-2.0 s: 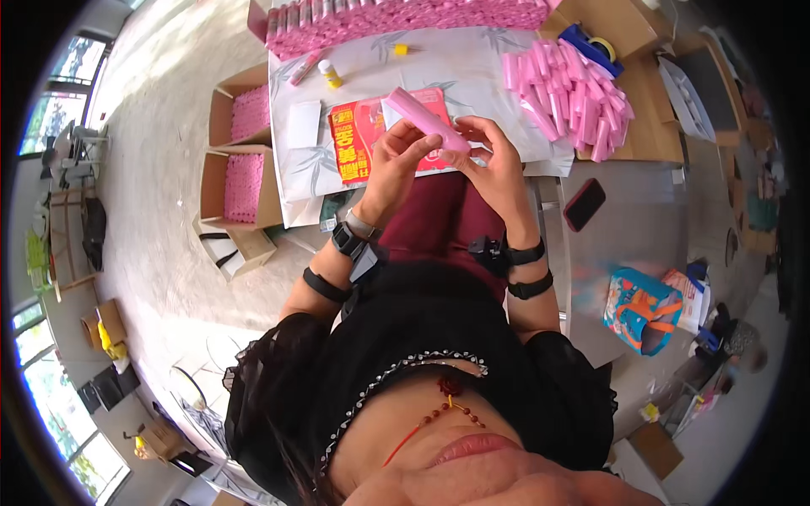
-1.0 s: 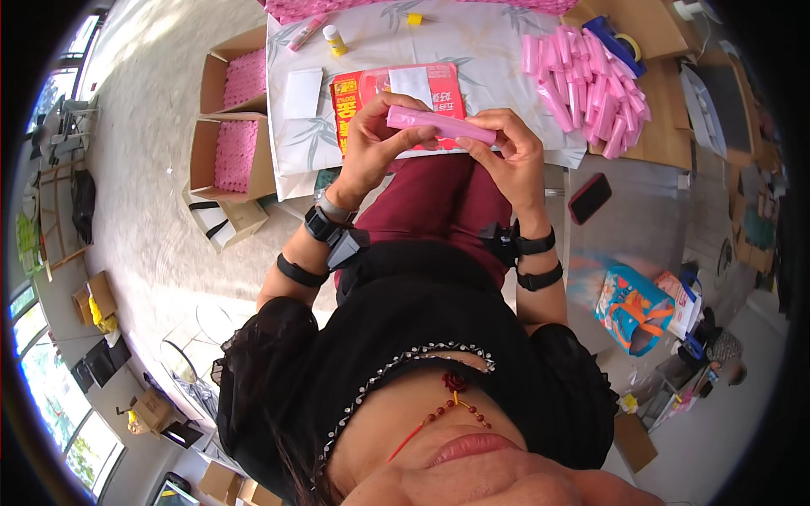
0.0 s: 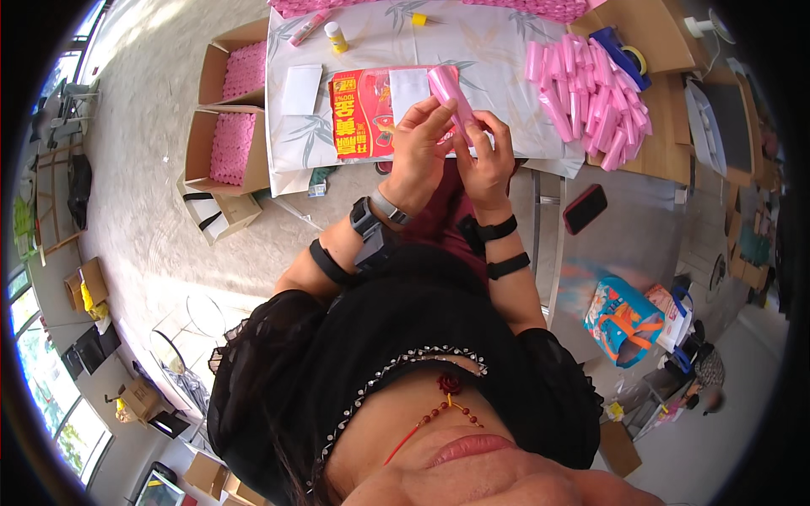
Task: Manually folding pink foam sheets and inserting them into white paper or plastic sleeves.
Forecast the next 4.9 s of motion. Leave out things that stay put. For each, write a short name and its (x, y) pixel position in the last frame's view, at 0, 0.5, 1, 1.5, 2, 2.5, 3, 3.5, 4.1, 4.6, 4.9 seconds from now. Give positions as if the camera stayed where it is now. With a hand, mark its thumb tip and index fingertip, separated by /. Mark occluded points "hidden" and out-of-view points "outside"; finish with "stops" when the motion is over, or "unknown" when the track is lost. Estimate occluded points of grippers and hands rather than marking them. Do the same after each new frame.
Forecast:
pink plastic roll: (453, 104) (443, 117) (417, 126) (421, 122) (414, 121) (416, 120) (416, 118) stops
left hand: (445, 107)/(443, 98) (439, 122)/(443, 107) (411, 133)/(415, 118) (410, 127)/(414, 115) (408, 129)/(408, 117) (408, 140)/(415, 127) (409, 126)/(407, 120) (410, 118)/(409, 108) (404, 109)/(401, 102) (404, 132)/(418, 117) (406, 131)/(421, 114)
right hand: (458, 133)/(466, 122) (461, 117)/(464, 86) (429, 124)/(434, 115) (432, 120)/(435, 112) (431, 120)/(427, 114) (429, 119)/(426, 112) (430, 120)/(426, 113) (436, 117)/(426, 108) (425, 107)/(422, 106) stops

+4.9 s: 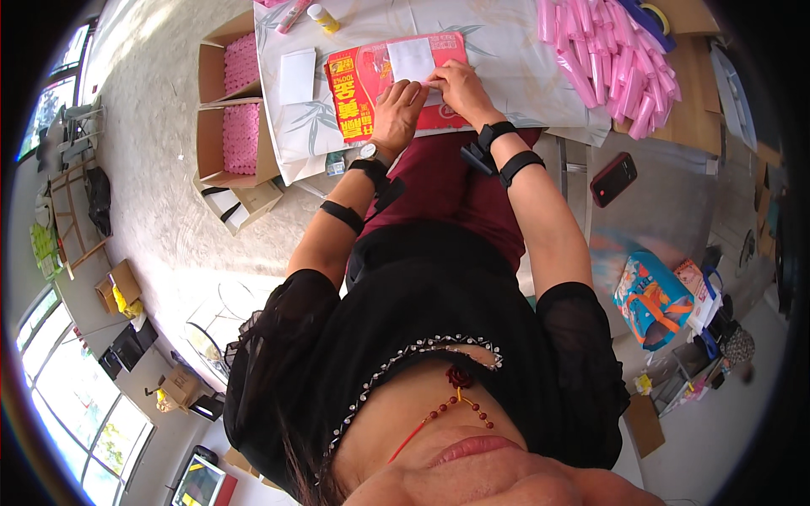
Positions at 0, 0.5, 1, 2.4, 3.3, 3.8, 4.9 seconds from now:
pink plastic roll: (421, 86) (424, 84) (425, 77) (377, 49) (446, 118) (437, 81) (551, 69)
printed paper label with white back: (410, 59) (410, 59) (412, 56) (400, 58) (472, 133) (463, 103) (550, 53)
left hand: (414, 106)/(429, 86) (411, 98)/(426, 83) (420, 92)/(426, 78) (375, 55)/(384, 45) (452, 118)/(457, 103) (442, 94)/(444, 80) (523, 89)/(564, 64)
right hand: (434, 81)/(429, 79) (437, 87)/(430, 76) (438, 82)/(431, 72) (455, 53)/(460, 33) (466, 73)/(458, 73) (481, 53)/(480, 38) (548, 87)/(553, 58)

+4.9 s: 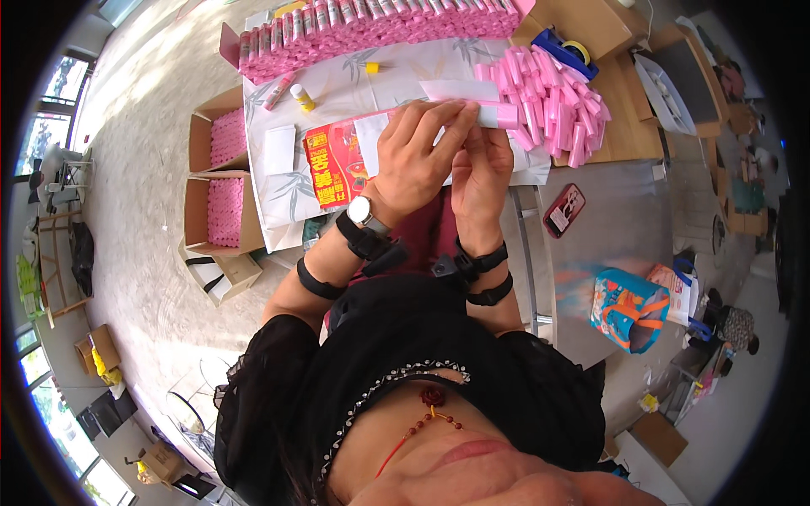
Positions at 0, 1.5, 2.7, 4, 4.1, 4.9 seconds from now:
pink plastic roll: (471, 114) (490, 116) (513, 118) stops
printed paper label with white back: (462, 99) (487, 101) (515, 107) (523, 115) (523, 115) (513, 111)
left hand: (454, 134)/(476, 105) (481, 145)/(507, 112) (489, 129)/(527, 112) (482, 135)/(531, 120) (483, 134)/(531, 120) (484, 124)/(523, 117)
right hand: (471, 128)/(473, 106) (490, 130)/(498, 108) (511, 129)/(518, 105) (518, 135)/(522, 112) (518, 134)/(521, 112) (501, 128)/(510, 110)

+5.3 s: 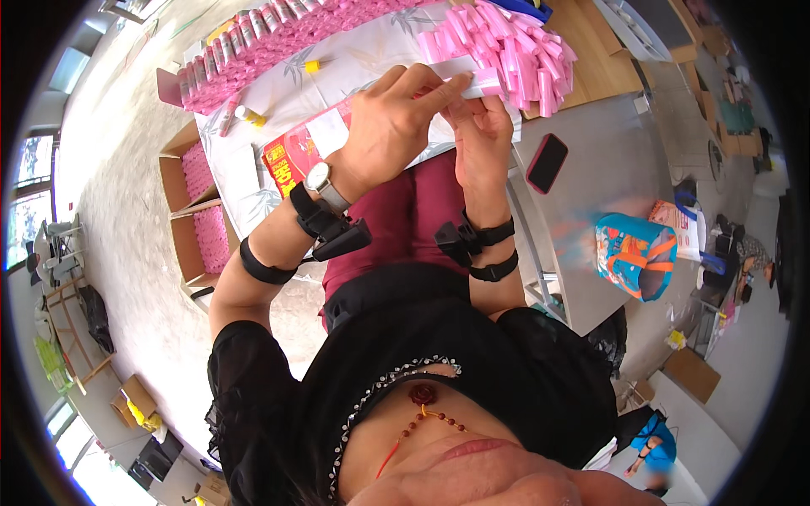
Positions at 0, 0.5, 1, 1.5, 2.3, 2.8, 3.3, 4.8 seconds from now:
pink plastic roll: (458, 89) (466, 94) (464, 93) (467, 93) (467, 91) (458, 85) (451, 81) (433, 75)
printed paper label with white back: (456, 76) (468, 83) (467, 82) (469, 85) (468, 81) (459, 76) (452, 73) (436, 71)
left hand: (430, 102)/(465, 82) (435, 105)/(474, 83) (442, 99)/(473, 77) (444, 105)/(476, 83) (454, 99)/(476, 77) (445, 93)/(466, 72) (438, 91)/(458, 70) (424, 86)/(438, 60)
right hand: (448, 100)/(458, 72) (464, 99)/(465, 79) (462, 95)/(467, 76) (463, 96)/(468, 76) (462, 91)/(465, 75) (453, 85)/(456, 73) (447, 84)/(447, 75) (429, 77)/(423, 76)

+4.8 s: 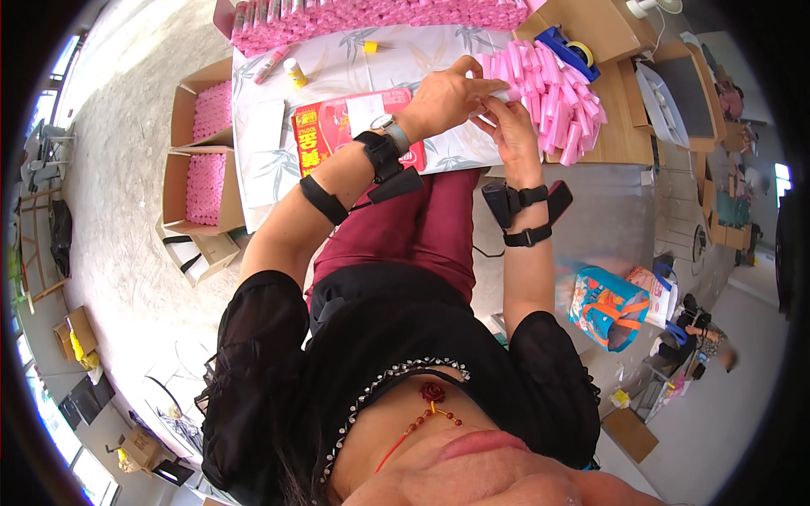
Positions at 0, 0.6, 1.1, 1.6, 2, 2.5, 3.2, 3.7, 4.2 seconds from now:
pink plastic roll: (491, 97) (481, 101) (473, 111) (466, 125) (465, 131) (462, 130) (463, 133) (468, 148) (461, 159)
printed paper label with white back: (495, 95) (482, 99) (473, 109) (464, 125) (465, 132) (463, 131) (464, 135) (465, 151) (462, 161)
left hand: (481, 105)/(502, 86) (470, 116)/(463, 91) (458, 124)/(452, 111) (455, 137)/(456, 116) (457, 141)/(458, 122) (455, 138)/(452, 127) (453, 136)/(449, 130) (456, 167)/(457, 140) (441, 179)/(451, 150)
right hand: (485, 98)/(479, 94) (482, 98)/(479, 87) (475, 112)/(477, 92) (475, 125)/(478, 114) (476, 127)/(478, 117) (474, 127)/(474, 117) (475, 130)/(471, 122) (480, 149)/(472, 137) (478, 171)/(468, 146)

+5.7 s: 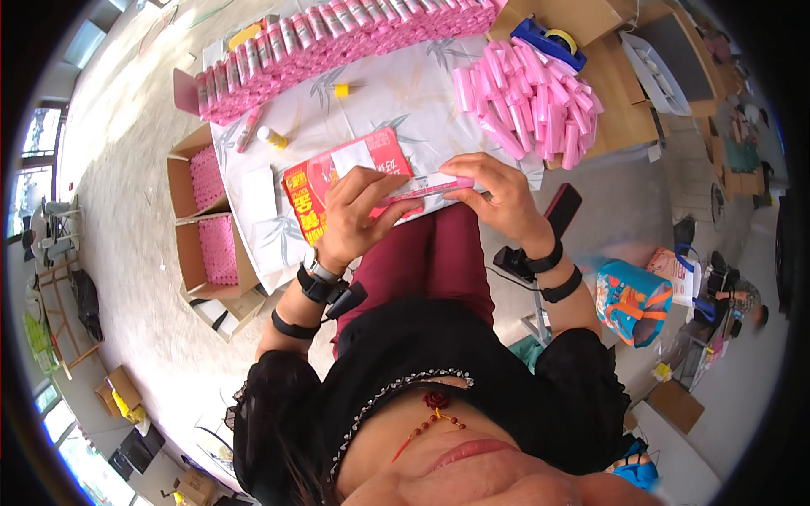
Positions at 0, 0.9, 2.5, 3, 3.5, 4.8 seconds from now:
pink plastic roll: (420, 188) outside hidden hidden hidden hidden
printed paper label with white back: (420, 187) outside hidden hidden hidden hidden
pink plastic roll with loose flap: (501, 134) (501, 134) (501, 134) (497, 133) (502, 178) (457, 237)
left hand: (415, 208)/(403, 179) (396, 200)/(391, 187) (410, 212)/(409, 203) (409, 234)/(408, 228) (456, 239)/(441, 211) (424, 247)/(418, 227)
right hand: (448, 195)/(447, 169) outside/(504, 5) (528, 132)/(532, 130) (521, 134)/(520, 132) (505, 205)/(497, 186) (468, 233)/(465, 208)

